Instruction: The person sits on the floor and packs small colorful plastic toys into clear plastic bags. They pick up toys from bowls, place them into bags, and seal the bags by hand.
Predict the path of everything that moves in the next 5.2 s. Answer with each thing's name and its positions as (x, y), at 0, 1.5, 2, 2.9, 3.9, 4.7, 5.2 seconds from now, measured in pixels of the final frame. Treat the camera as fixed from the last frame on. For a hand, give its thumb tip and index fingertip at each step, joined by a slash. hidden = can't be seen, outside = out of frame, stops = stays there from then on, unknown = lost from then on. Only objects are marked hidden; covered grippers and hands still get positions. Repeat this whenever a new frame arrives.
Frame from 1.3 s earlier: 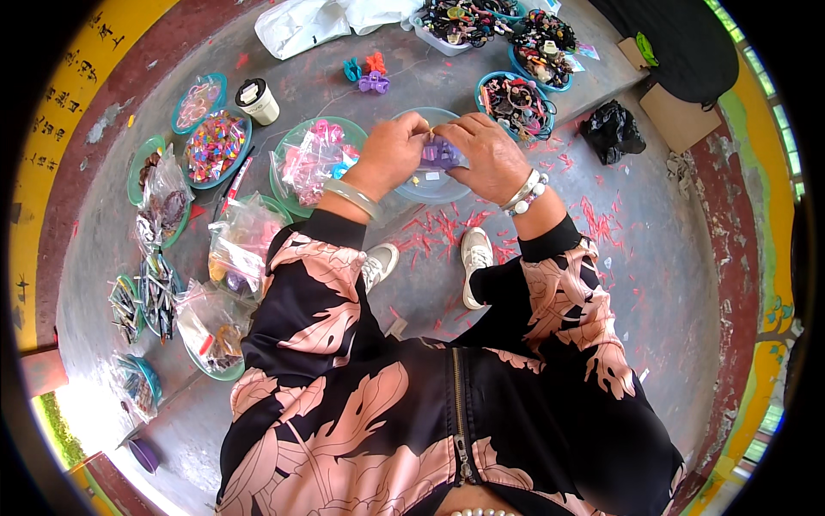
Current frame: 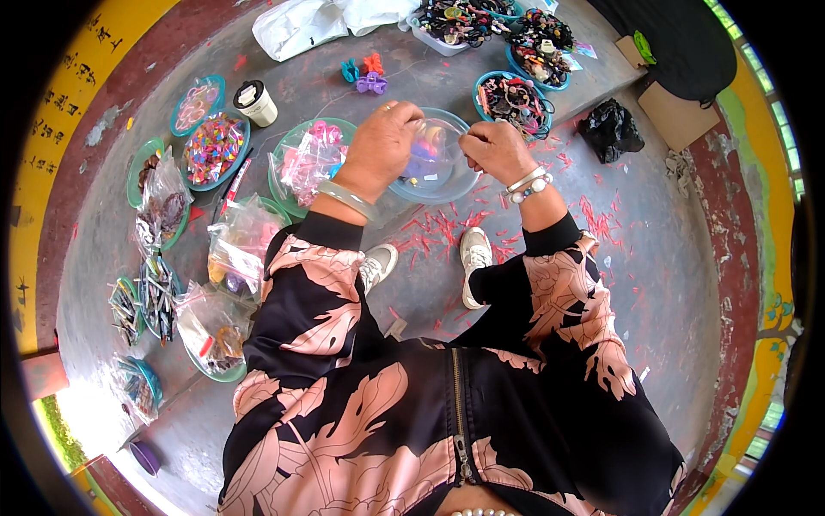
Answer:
clear zip bag of purple hair clips: (432, 150) (457, 141) (441, 138) (444, 143) (449, 147) (442, 160) (444, 162)
left hand: (414, 122)/(418, 119) (418, 121)/(427, 96) (409, 102)/(420, 105) (418, 115)/(425, 114) (416, 122)/(418, 113) (435, 142)/(435, 138) (437, 145)/(436, 137)
right hand: (466, 138)/(472, 154) (506, 102)/(494, 99) (493, 110)/(483, 102) (489, 113)/(482, 109) (479, 119)/(478, 116) (452, 138)/(453, 130) (453, 137)/(453, 133)

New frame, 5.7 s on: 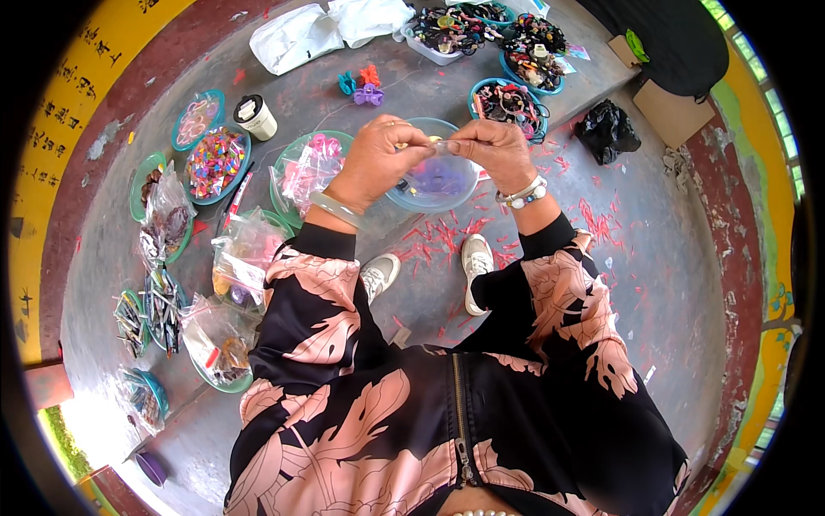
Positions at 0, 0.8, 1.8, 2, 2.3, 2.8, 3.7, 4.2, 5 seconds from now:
clear zip bag of purple hair clips: (438, 169) (441, 161) (427, 165) (426, 167) (428, 167) (427, 167) (443, 157) (446, 152) (444, 159)
left hand: (430, 155)/(428, 148) (406, 145)/(405, 141) (414, 133)/(419, 135) (416, 133)/(419, 134) (433, 146)/(432, 140) (426, 141)/(428, 139) (419, 131)/(428, 132) (406, 114)/(425, 121) (431, 143)/(435, 144)
right hand: (452, 147)/(449, 143) (479, 131)/(477, 132) (454, 148)/(451, 144) (454, 149)/(451, 144) (453, 148)/(452, 143) (455, 149)/(454, 139) (484, 119)/(479, 122) (494, 108)/(485, 110) (474, 120)/(468, 124)

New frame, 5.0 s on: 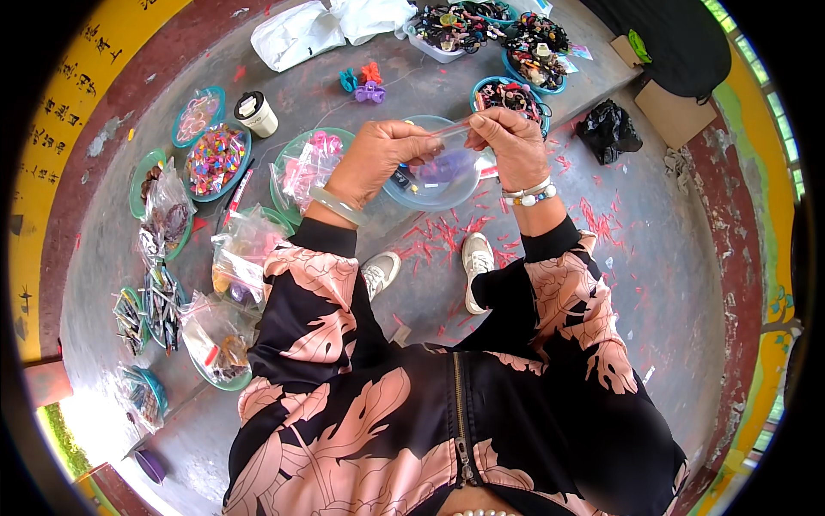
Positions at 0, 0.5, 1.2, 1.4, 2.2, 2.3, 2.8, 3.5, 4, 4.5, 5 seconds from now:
clear zip bag of purple hair clips: (446, 157) (438, 165) (453, 169) (444, 171) (465, 146) (472, 145) (455, 154) (439, 164) (439, 168) stops
left hand: (433, 141)/(437, 142) (435, 141)/(442, 144) (440, 155)/(439, 141) (439, 157)/(439, 145) (404, 123)/(407, 120) (406, 118)/(410, 108) (426, 122)/(433, 117) (437, 137)/(442, 135) (446, 145)/(446, 143) (436, 138)/(440, 136) (441, 146)/(442, 144)
right hand: (477, 119)/(471, 122) (467, 137)/(464, 127) (453, 145)/(454, 141) (452, 147)/(451, 144) (507, 116)/(504, 115) (511, 114)/(508, 114) (503, 115)/(500, 115) (468, 146)/(467, 141) stops

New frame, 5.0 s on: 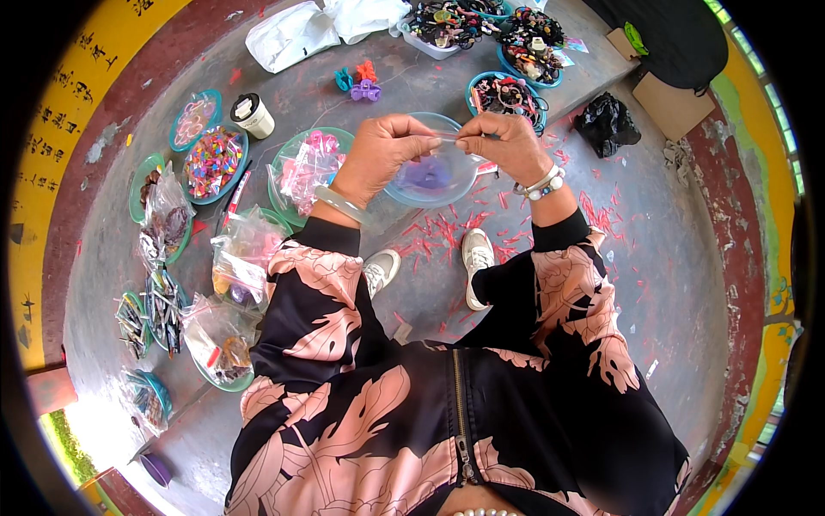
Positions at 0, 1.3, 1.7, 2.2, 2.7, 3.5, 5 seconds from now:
clear zip bag of purple hair clips: (431, 165) (431, 145) (433, 152) (452, 156) (436, 158) (414, 343) (367, 364)
left hand: (436, 142)/(436, 139) (398, 109)/(412, 115) (407, 116)/(419, 118) (430, 148)/(431, 134) (430, 140)/(435, 137) (382, 315)/(390, 306) (353, 356)/(349, 347)
right hand: (461, 144)/(462, 139) (482, 118)/(474, 107) (477, 116)/(471, 116) (465, 127)/(462, 123) (462, 135)/(459, 123) (461, 295)/(455, 285) (380, 339)/(383, 333)

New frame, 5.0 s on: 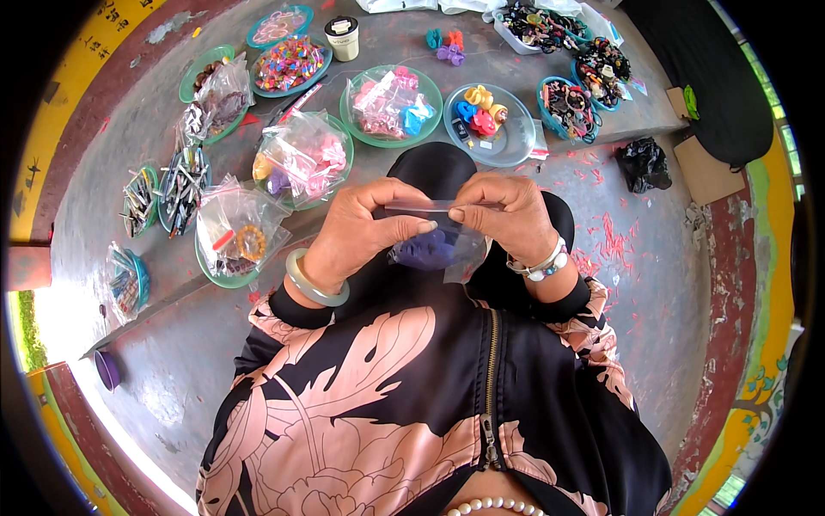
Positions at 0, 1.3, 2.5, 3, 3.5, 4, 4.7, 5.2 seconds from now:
clear zip bag of purple hair clips: (433, 240) (439, 235) (442, 246) (441, 224) (435, 224) (440, 203) (454, 202) (314, 139)
left hand: (425, 226)/(424, 215) (415, 215)/(414, 214) (433, 227)/(426, 221) (411, 205)/(414, 203) (407, 205)/(412, 201) (423, 228)/(428, 190) (435, 221)/(437, 206) (295, 149)/(301, 144)
right hand: (454, 219)/(457, 215) (485, 210)/(482, 202) (452, 222)/(451, 213) (480, 192)/(472, 185) (474, 193)/(468, 190) (496, 172)/(489, 179) (508, 161)/(497, 159) (490, 108)/(477, 107)

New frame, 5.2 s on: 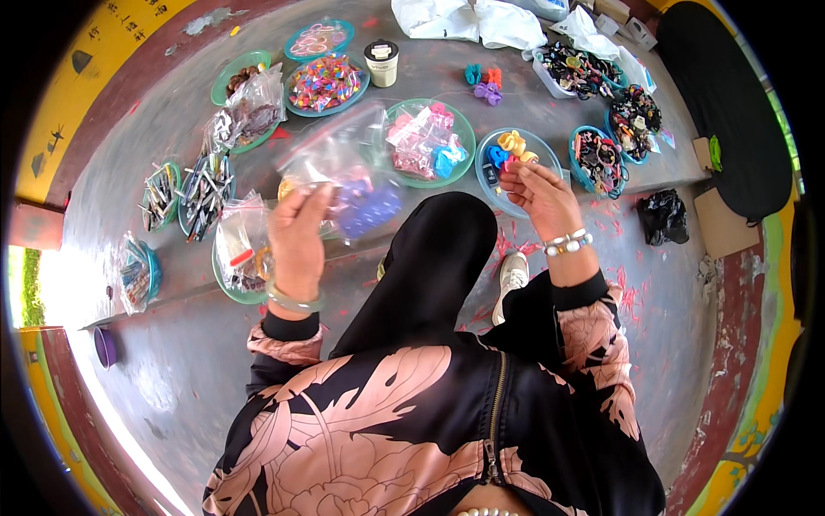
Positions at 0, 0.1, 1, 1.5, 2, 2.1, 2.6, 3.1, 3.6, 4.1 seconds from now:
clear zip bag of purple hair clips: (346, 183) (328, 173) (416, 130) (445, 130) (459, 127) (458, 127) (453, 128) (439, 132) stops
left hand: (326, 193)/(333, 189) (298, 189)/(302, 181) (401, 139)/(405, 137) (444, 136)/(447, 135) (446, 127)/(438, 107) (468, 132)/(466, 109) (459, 154)/(460, 132) (429, 177)/(425, 167) (308, 220)/(315, 222) (300, 187)/(301, 191)
right hand: (525, 170)/(512, 167) (510, 168)/(500, 166) (490, 141)/(483, 145) (508, 158)/(501, 160) (504, 159)/(495, 161) (501, 159)/(492, 162) (497, 163)/(489, 166) (500, 163)/(492, 166) (503, 172)/(495, 175) (501, 175)/(494, 179)

